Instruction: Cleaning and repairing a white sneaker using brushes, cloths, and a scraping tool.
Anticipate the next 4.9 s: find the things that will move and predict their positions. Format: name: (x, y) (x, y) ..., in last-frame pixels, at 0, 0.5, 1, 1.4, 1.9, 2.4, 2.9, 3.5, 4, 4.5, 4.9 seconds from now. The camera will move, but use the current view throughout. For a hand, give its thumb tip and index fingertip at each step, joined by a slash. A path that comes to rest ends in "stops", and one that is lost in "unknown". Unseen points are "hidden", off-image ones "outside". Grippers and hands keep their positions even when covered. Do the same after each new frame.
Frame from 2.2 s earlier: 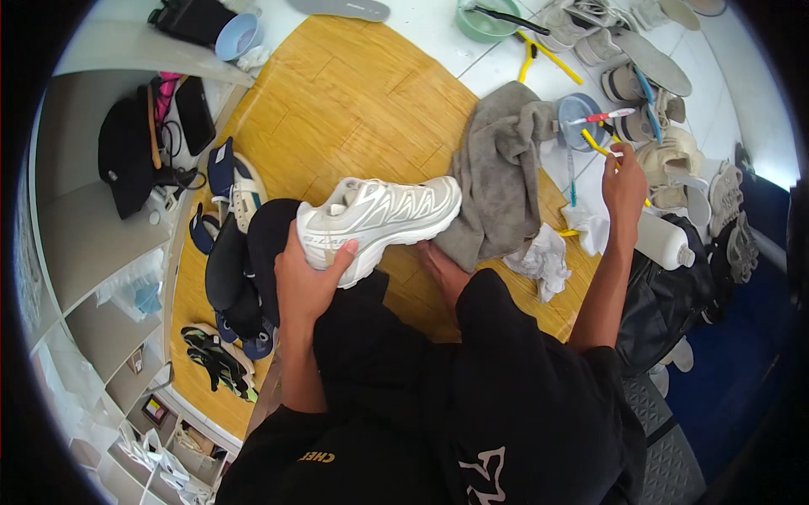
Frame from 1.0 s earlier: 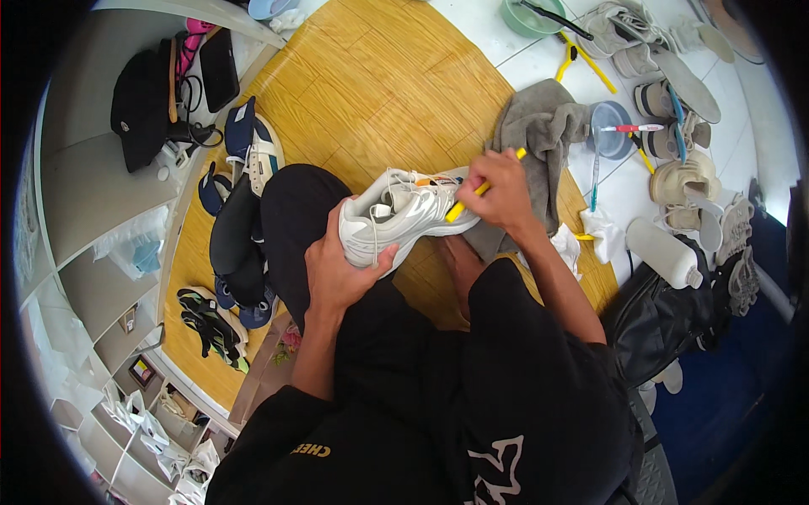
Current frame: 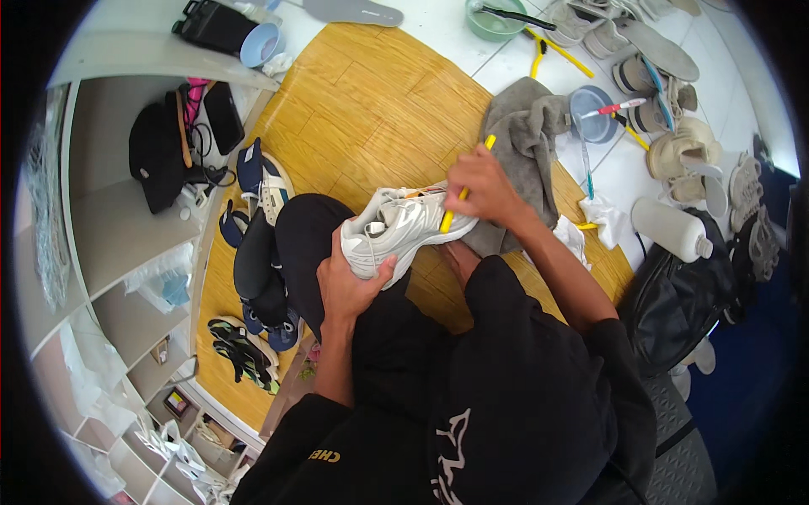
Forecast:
yellow toothbrush: (466, 186) (468, 164) (475, 165) (469, 181) (471, 166) (481, 172) (478, 182) (559, 160) (604, 152) (607, 139) (508, 183)
left hand: (394, 259)/(356, 222) (387, 256)/(353, 222) (387, 257)/(354, 222) (388, 258)/(355, 222) (389, 258)/(353, 222) (389, 259)/(353, 222) (390, 258)/(354, 221) (388, 259)/(354, 222) (386, 254)/(351, 222) (377, 247)/(345, 221) unknown
right hand: (452, 191)/(465, 188) (451, 173)/(464, 171) (456, 174)/(470, 173) (450, 190)/(464, 190) (451, 175)/(464, 176) (464, 179)/(476, 179) (456, 193)/(470, 193) (544, 138)/(557, 154) (607, 158)/(609, 159) (611, 142)/(612, 139) (501, 177)/(518, 181)

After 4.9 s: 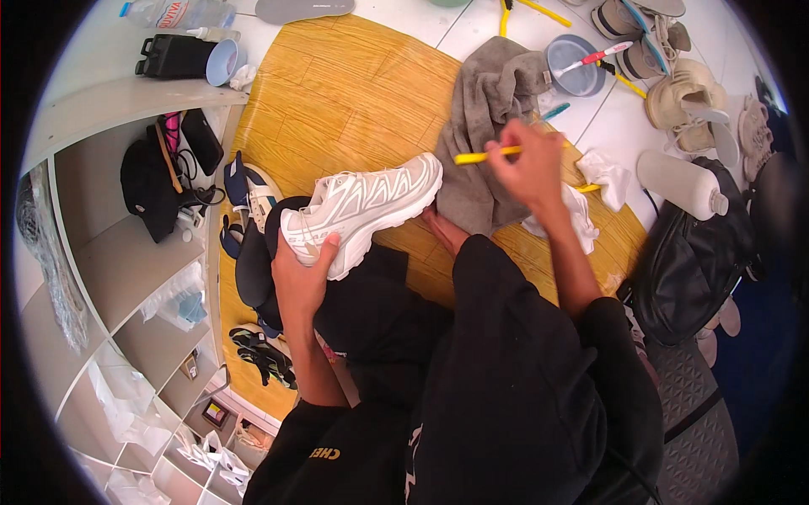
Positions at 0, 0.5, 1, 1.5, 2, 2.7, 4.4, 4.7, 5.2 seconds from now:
white sneaker: (380, 208) (365, 215) (364, 215) (363, 215) (362, 215) (347, 141) (371, 155) stops
yellow toothbrush: (499, 153) (455, 164) (450, 163) (440, 172) (431, 173) (613, 111) hidden hidden hidden
white paper tissue: hidden hidden hidden hidden hidden hidden (310, 413) (286, 461) (272, 482)
right hand: (491, 147)/(510, 150) (439, 164)/(455, 164) (438, 164)/(451, 163) (428, 174)/(441, 173) (419, 175)/(432, 176) (617, 117)/(615, 111) unknown

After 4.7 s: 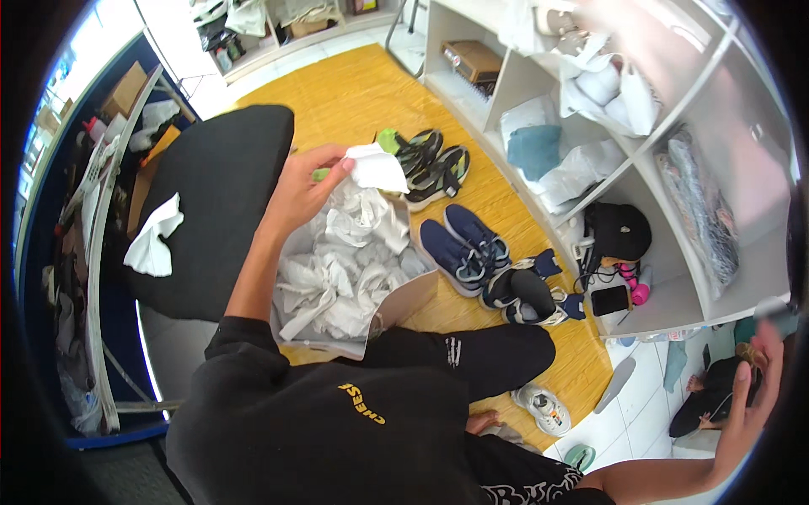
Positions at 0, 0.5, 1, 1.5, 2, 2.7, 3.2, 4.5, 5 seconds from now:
white sneaker: (545, 409) (545, 409) (545, 409) (545, 409) (545, 409) (536, 403) (586, 401) (596, 429) (597, 427)
white paper tissue: (374, 172) (372, 135) (488, 150) (642, 261) (690, 354) (527, 499) (579, 485) (620, 472) (633, 467)
left hand: (354, 163)/(352, 160) (362, 121)/(368, 119) (453, 103)/(459, 105) (629, 223)/(639, 165) (687, 359)/(717, 305) (510, 399)/(524, 372) (579, 393)/(581, 374) (604, 385)/(596, 394) (580, 471)/(680, 387)

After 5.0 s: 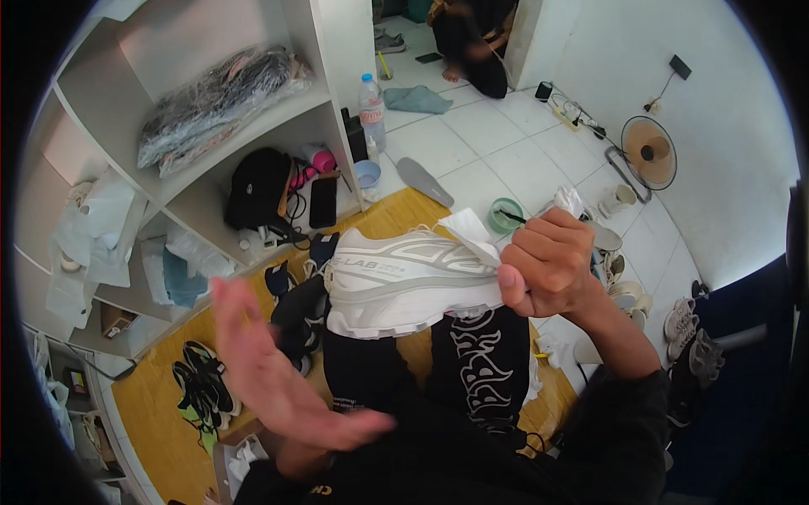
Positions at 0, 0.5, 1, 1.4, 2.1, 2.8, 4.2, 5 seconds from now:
white sneaker: (417, 280) (380, 289) (386, 299) (398, 325) (389, 344) (376, 315) (376, 295) (366, 266)
white paper tissue: (478, 232) (470, 251) (491, 271) (519, 308) (481, 303) (527, 296) (490, 282) (352, 196)
left hand: (392, 416)/(248, 319) (479, 326)/(488, 267) (489, 330)/(498, 292) (492, 350)/(497, 330) (519, 352)/(523, 333) (500, 334)/(516, 300) (469, 341)/(472, 290) (288, 278)/(320, 242)
right hand: (501, 260)/(524, 266) (524, 290)/(516, 270) (536, 293)/(536, 287) (618, 357)/(567, 310) (570, 382)/(545, 336) (599, 267)/(557, 252) (595, 286)/(561, 239) (466, 322)/(475, 261)

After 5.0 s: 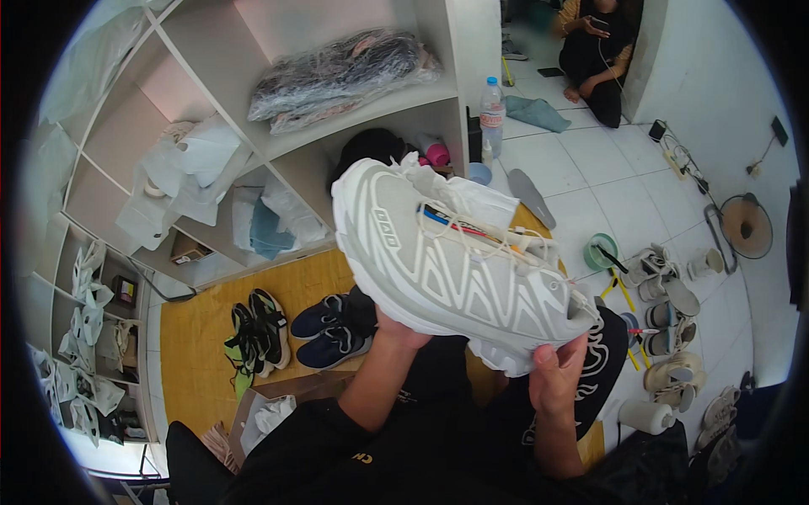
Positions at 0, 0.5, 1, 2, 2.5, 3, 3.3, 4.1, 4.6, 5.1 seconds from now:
white sneaker: (458, 268) (460, 272) (474, 248) (680, 394) (694, 434) (701, 422) (735, 419) (741, 306) (701, 243) (702, 259)
white paper tissue: (461, 196) (461, 197) (460, 210) (458, 241) (532, 270) (526, 273) (462, 270) (552, 298) (551, 307) (555, 312)
left hand: (380, 261)/(420, 233) (371, 271)/(422, 243) (362, 233)/(419, 200) (447, 249)/(462, 237) (506, 262)/(525, 237) (471, 241)/(523, 235) (440, 264)/(460, 252) (558, 296)/(549, 295) (555, 313)/(547, 310) (558, 319)/(550, 315)
right hand: (542, 351)/(565, 291) (547, 347)/(564, 298) (580, 313)/(538, 290) (636, 355)/(635, 328) (657, 379)/(668, 365) (667, 369)/(674, 362) (705, 401)/(721, 361) (730, 314)/(737, 328) (696, 237)/(705, 253) (692, 258)/(706, 266)

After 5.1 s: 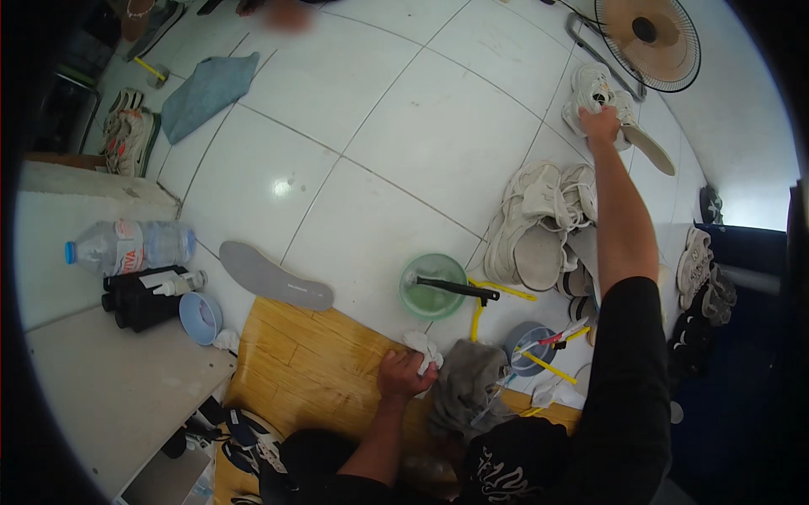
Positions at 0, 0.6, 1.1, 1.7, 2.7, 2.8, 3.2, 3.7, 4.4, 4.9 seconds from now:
white sneaker: (589, 96) (591, 122) (591, 122) (591, 122) (591, 122) (591, 122) (591, 122) (591, 122) (591, 122) hidden
teal and clear toothbrush: (488, 404) (488, 404) (488, 404) (488, 404) (421, 378) (422, 392) (517, 363) (549, 355) (533, 360) (533, 360)
gray towel: (468, 385) (468, 385) (439, 403) (441, 382) (418, 445) (418, 445) (418, 445) (418, 445) (418, 445) (407, 403)
white paper tissue: (423, 353) (416, 343) (277, 447) (264, 446) (335, 424) (326, 420) (307, 418) (422, 390) (492, 415) (515, 413)
crumpled white rag: (518, 449) (518, 449) (518, 449) (518, 449) (518, 449) (518, 449) (518, 449) (518, 449) (518, 449) (505, 424)
left hand: (434, 362)/(421, 362) (424, 343)/(415, 342) (254, 451)/(266, 434) (243, 447)/(258, 438) (317, 424)/(326, 404) (300, 420)/(308, 396) (277, 419)/(285, 395) (434, 393)/(419, 388) (487, 424)/(488, 407) (394, 389)/(397, 373)
right hand: (577, 108)/(604, 109) (459, 405)/(459, 388) (410, 387)/(412, 368) (411, 352)/(415, 329) (428, 348)/(420, 342) (429, 353)/(421, 350) (537, 365)/(540, 357) (559, 362)/(564, 356) (489, 441)/(497, 433) (517, 421)/(515, 415)

